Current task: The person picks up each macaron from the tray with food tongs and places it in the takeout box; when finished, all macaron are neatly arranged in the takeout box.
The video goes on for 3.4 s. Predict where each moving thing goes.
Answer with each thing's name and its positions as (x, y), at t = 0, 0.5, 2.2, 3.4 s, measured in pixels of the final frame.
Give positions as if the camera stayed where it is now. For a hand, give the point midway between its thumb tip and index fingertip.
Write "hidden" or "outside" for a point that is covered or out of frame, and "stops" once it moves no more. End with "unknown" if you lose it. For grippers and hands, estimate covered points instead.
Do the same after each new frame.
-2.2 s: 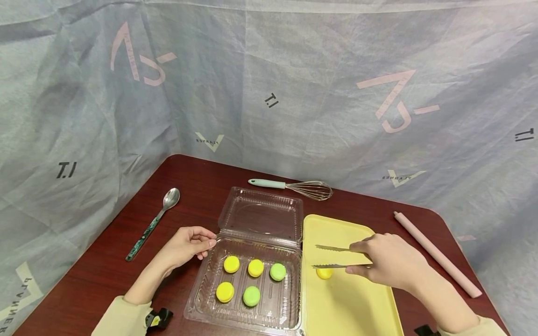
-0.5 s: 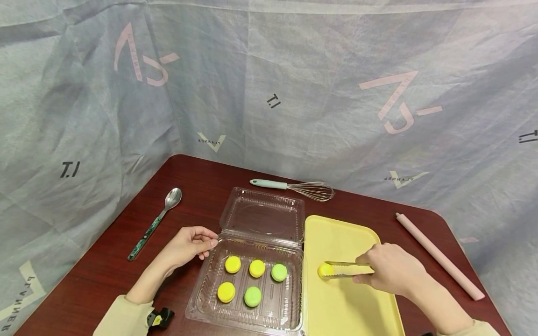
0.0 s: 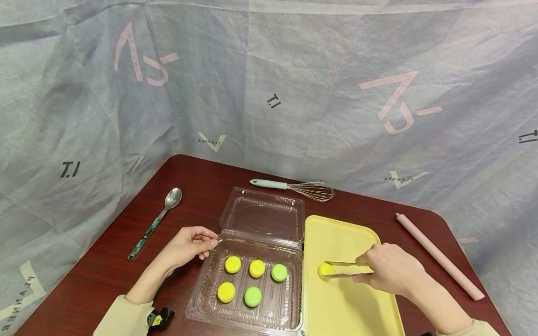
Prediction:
metal food tongs: (361, 270) (362, 269) (352, 252) (325, 270)
yellow macaron: (325, 271) (325, 270) (313, 253) (288, 275)
right hand: (362, 280) (362, 280) (356, 264) (328, 280)

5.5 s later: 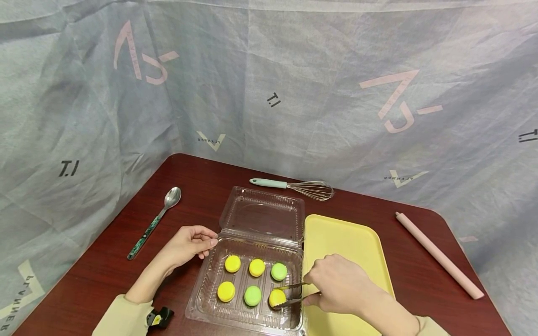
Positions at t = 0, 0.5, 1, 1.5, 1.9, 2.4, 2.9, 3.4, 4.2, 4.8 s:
metal food tongs: (310, 289) (311, 290) (311, 290) (315, 287) (321, 282) (334, 276) (359, 258) (384, 252) (410, 256) (416, 267)
right hand: (309, 298) (310, 301) (311, 300) (313, 297) (319, 289) (327, 281) (355, 264) (379, 253) (404, 253) (414, 267)

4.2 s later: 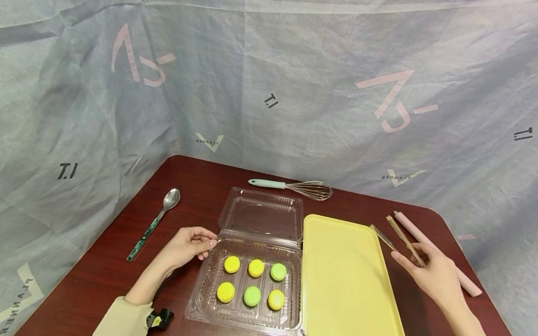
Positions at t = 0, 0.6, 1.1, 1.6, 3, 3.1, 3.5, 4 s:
metal food tongs: (409, 255) (415, 265) (417, 275) (417, 280) (419, 288) stops
right hand: (402, 251) (413, 265) (415, 279) (414, 286) (418, 274) (415, 270) (392, 250) (356, 230)

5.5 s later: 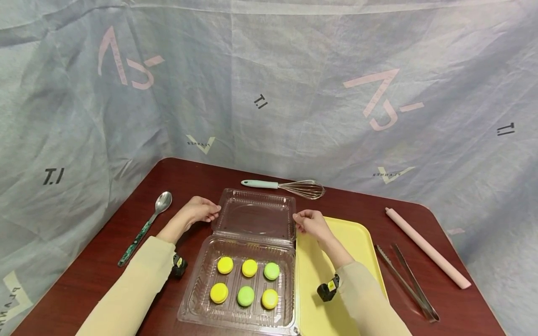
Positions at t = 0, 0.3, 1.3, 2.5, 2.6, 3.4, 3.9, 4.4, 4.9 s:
clear plastic hinged takeout box: (247, 259) (248, 257) (249, 249) (245, 275) (245, 277) (245, 282) stops
left hand: (223, 211) (222, 208) (216, 198) (197, 240) (197, 245) (199, 272) (199, 273) (198, 274) (194, 285)
right hand: (297, 218) (298, 215) (308, 210) (310, 254) (309, 258) (302, 281) (301, 282) (301, 284) (301, 295)

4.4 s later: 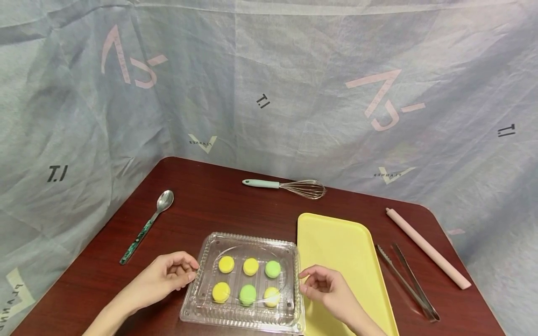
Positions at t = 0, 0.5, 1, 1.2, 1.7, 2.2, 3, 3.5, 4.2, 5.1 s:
left hand: (200, 273) (196, 283) (196, 287) (197, 287) (197, 287) (193, 303) (188, 319) stops
right hand: (302, 283) (303, 294) (302, 298) (301, 297) (302, 296) (303, 316) (305, 328) stops

